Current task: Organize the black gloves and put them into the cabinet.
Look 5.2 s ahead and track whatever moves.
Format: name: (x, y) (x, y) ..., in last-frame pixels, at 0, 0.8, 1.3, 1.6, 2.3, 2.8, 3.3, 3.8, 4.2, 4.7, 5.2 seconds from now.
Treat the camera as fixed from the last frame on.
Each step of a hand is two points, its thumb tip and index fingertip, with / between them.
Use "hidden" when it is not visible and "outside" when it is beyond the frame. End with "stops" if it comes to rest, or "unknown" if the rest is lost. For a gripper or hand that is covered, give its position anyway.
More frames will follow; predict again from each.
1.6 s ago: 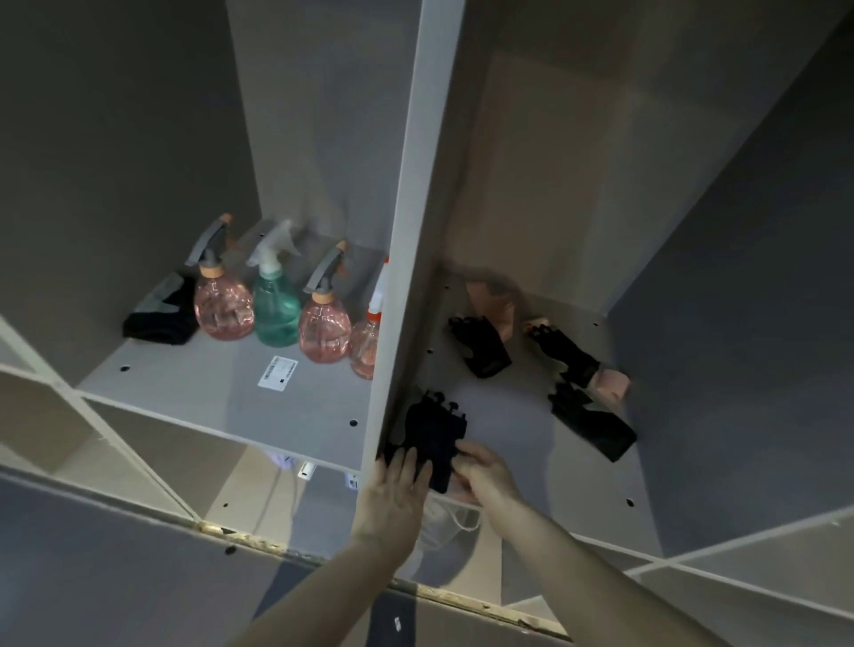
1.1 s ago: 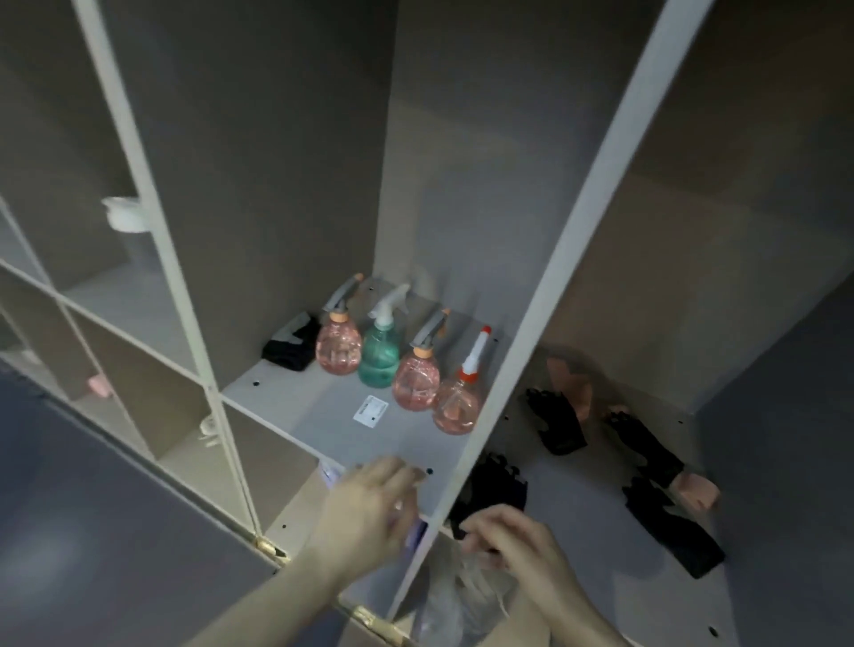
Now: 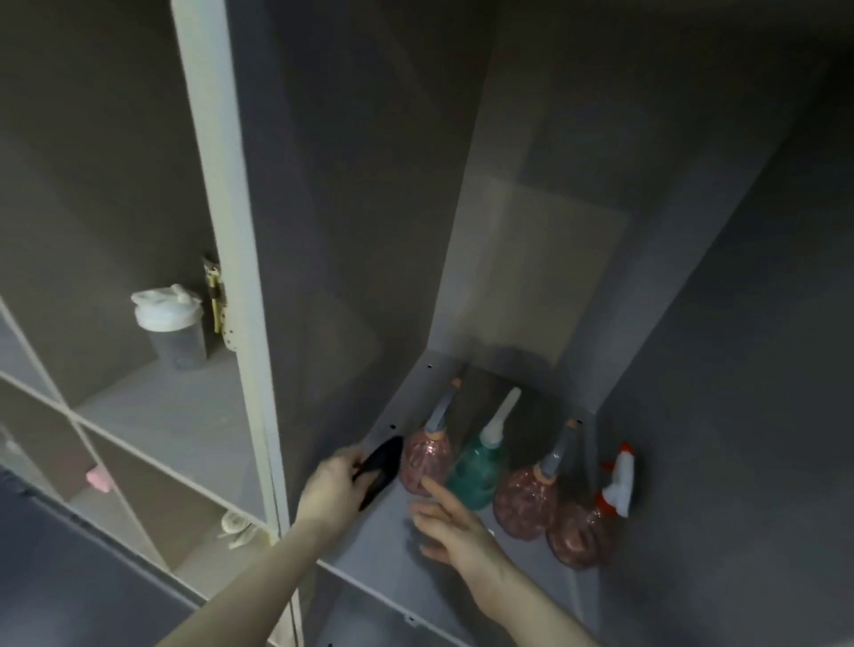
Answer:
black fingerless glove with grey thumb: (379, 468) (634, 569) outside outside outside outside (845, 638) outside outside outside outside
black fingerless glove with grey thumb: outside outside outside outside outside (817, 646) outside outside outside outside outside
left hand: (370, 472)/(364, 477) (643, 575)/(578, 524) outside outside outside outside (844, 608)/(832, 587) outside outside outside outside
right hand: (413, 519)/(418, 481) (684, 559)/(658, 537) outside outside outside outside/(839, 638) outside outside outside outside outside

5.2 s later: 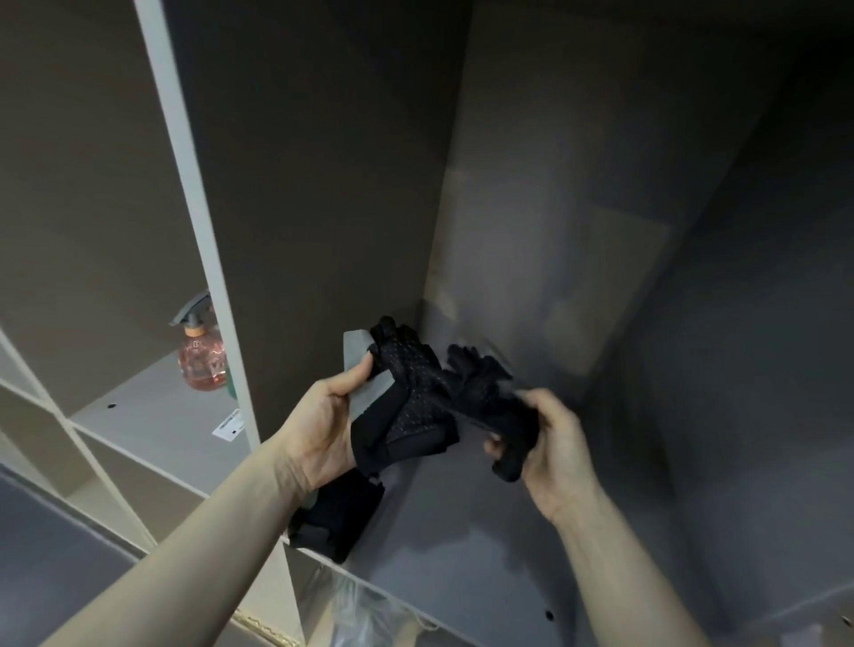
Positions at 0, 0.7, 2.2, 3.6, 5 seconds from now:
black fingerless glove with grey thumb: (398, 400) (422, 369) (412, 393) hidden hidden
black fingerless glove with grey thumb: (491, 403) (466, 363) (453, 440) (409, 545) (396, 541)
left hand: (386, 358)/(422, 367) (406, 328)/(460, 339) (428, 373)/(449, 386) (366, 547)/(380, 521) (431, 453)/(435, 442)
right hand: (511, 388)/(499, 396) (471, 362)/(467, 342) (468, 392)/(459, 370) (437, 524)/(449, 493) (507, 466)/(509, 453)

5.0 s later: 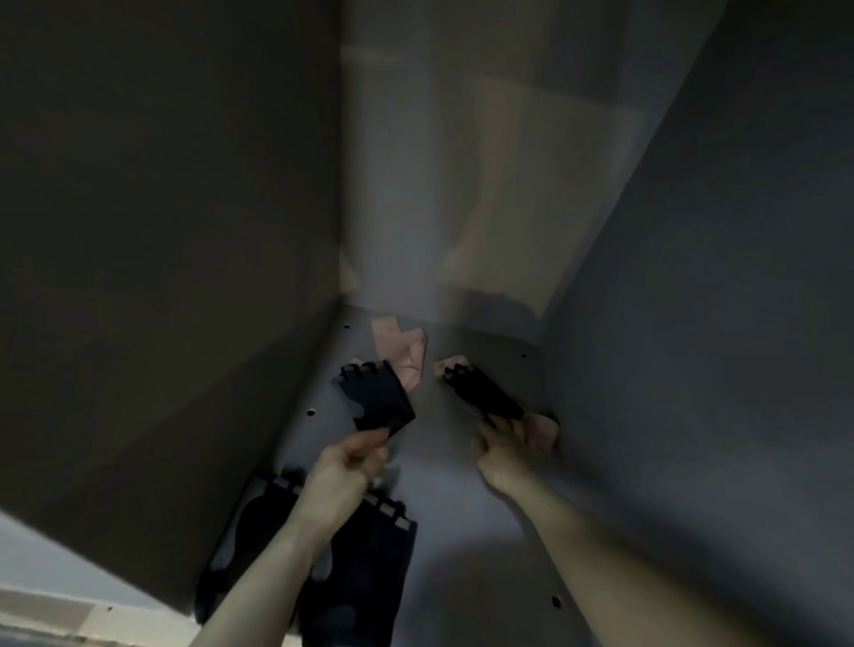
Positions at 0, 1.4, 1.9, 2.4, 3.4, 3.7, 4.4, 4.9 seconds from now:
dark grey fingerless glove: (483, 395) (295, 443) (315, 455) (424, 544) (511, 527) (468, 472) (544, 491) (544, 407)
dark grey fingerless glove: (376, 396) (381, 402) (453, 376) (575, 447) (587, 409) (597, 406) (632, 414) (695, 380)
left hand: (386, 449)/(390, 432) (299, 412)/(327, 417) (293, 405)/(334, 410) (316, 364)/(424, 407) (396, 367)/(487, 389) (390, 395)/(460, 382) (460, 408)/(514, 397) (502, 417)/(485, 344)
right hand: (478, 435)/(476, 418) (381, 447)/(389, 427) (481, 378)/(446, 356) (632, 506)/(606, 478) (627, 401)/(580, 341) (630, 397)/(601, 338) (694, 411)/(640, 341) outside/(667, 302)

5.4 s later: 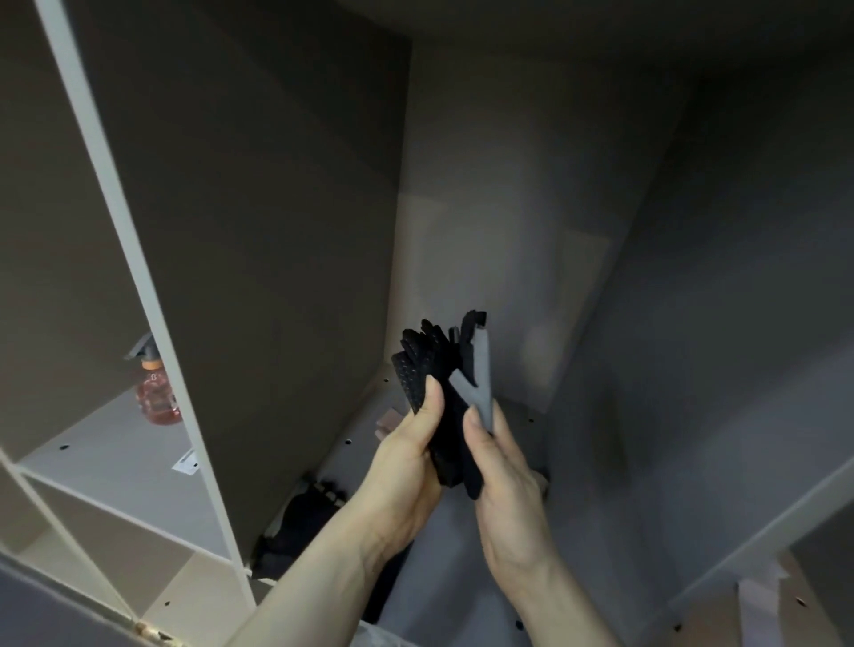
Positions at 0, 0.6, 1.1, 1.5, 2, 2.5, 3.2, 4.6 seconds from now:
dark grey fingerless glove: (427, 387) (400, 432) hidden hidden hidden hidden hidden hidden
dark grey fingerless glove: (471, 400) (443, 451) (454, 479) (453, 465) (458, 494) (438, 583) (443, 587) (479, 613)
left hand: (442, 383)/(478, 380) (416, 409)/(458, 419) (427, 435)/(453, 429) (423, 428)/(448, 416) (439, 456)/(446, 472) (406, 583)/(428, 550) (434, 594)/(439, 556) outside
right hand: (452, 422)/(439, 375) (466, 421)/(472, 398) (467, 476)/(505, 425) (469, 452)/(483, 424) (484, 472)/(502, 453) (456, 588)/(472, 551) (470, 610)/(474, 567) outside

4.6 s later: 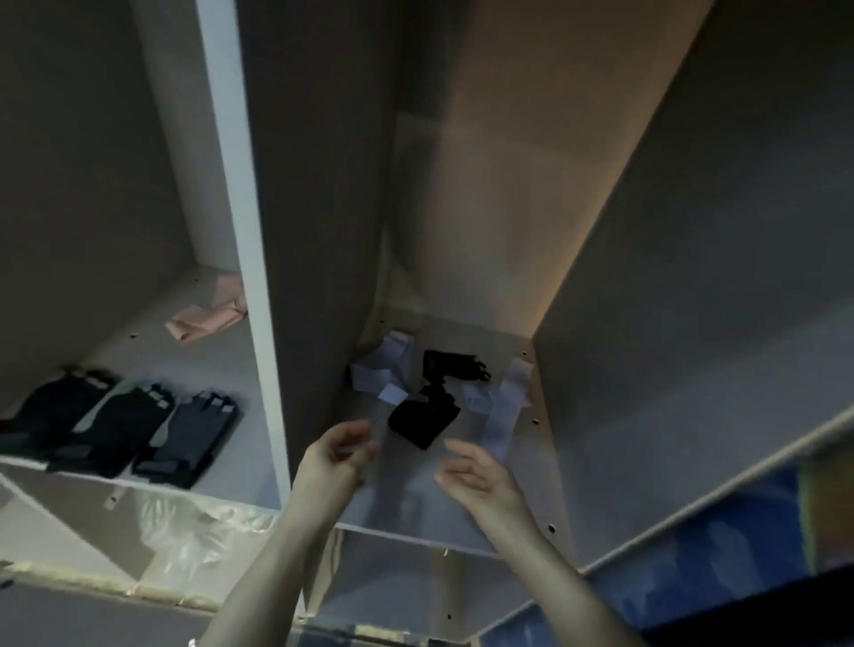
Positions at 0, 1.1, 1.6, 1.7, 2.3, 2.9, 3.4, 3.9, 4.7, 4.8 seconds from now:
black fingerless glove with grey thumb: (423, 416) (407, 456) (371, 408) (371, 403) (396, 386) (431, 369) (365, 430) (188, 442) outside outside
black fingerless glove with grey thumb: (455, 365) (455, 365) (455, 365) (455, 365) (452, 361) (466, 315) (434, 446) (300, 410) outside outside
left hand: (382, 445)/(380, 425) (408, 421)/(434, 445) (386, 410)/(390, 393) (379, 391)/(394, 384) (395, 351)/(411, 364) (408, 323)/(459, 337) (375, 413)/(442, 410) (7, 446)/(166, 402) outside outside
right hand: (439, 481)/(443, 451) (433, 459)/(421, 449) (436, 399)/(430, 379) (432, 396)/(424, 380) (470, 360)/(464, 352) (498, 352)/(491, 334) (460, 458)/(490, 374) (306, 433)/(284, 372) outside outside

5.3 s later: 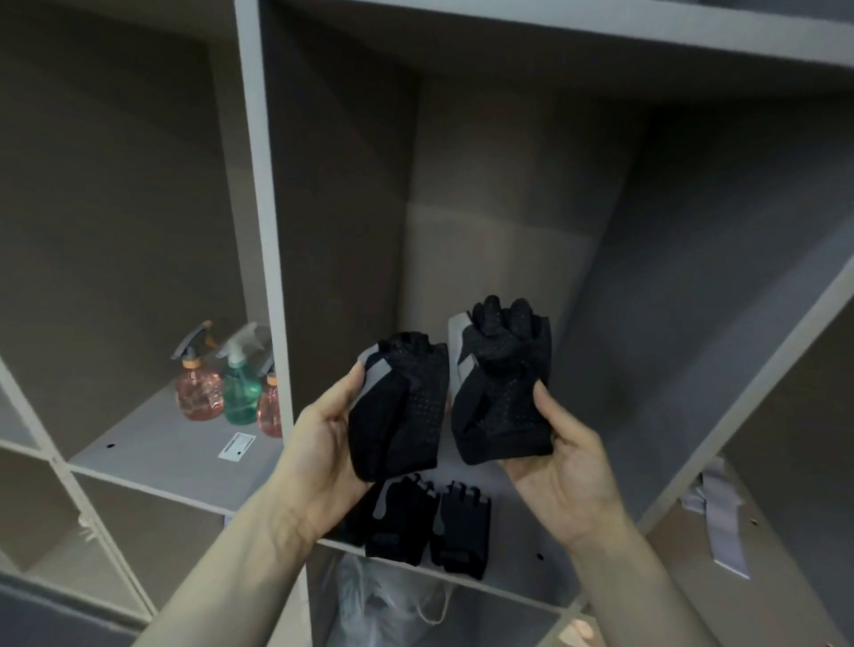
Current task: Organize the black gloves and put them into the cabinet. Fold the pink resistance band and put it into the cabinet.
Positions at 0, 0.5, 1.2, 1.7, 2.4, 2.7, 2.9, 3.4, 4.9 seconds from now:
black fingerless glove with grey thumb: (399, 407) (437, 389) (447, 362) hidden hidden hidden hidden hidden hidden
black fingerless glove with grey thumb: (500, 384) (511, 382) (472, 381) (474, 509) (531, 543) (528, 549) (523, 555) (521, 555) (528, 526)
pink resistance band: (503, 427) (503, 427) (503, 427) (503, 427) (503, 427) (503, 427) (503, 427) (503, 427) (481, 468)
left hand: (366, 366)/(416, 367) (439, 362)/(469, 352) (466, 367)/(492, 361) (457, 484)/(466, 481) (512, 561)/(524, 536) (500, 551)/(520, 529) (482, 540)/(484, 523) (471, 540)/(475, 489) (496, 388)/(502, 393)
right hand: (531, 381)/(492, 362) (536, 384)/(495, 363) (469, 398)/(465, 347) (490, 487)/(483, 476) (547, 540)/(568, 503) (537, 586)/(532, 553) (526, 590)/(523, 548) (508, 515)/(513, 493) (490, 378)/(494, 340)

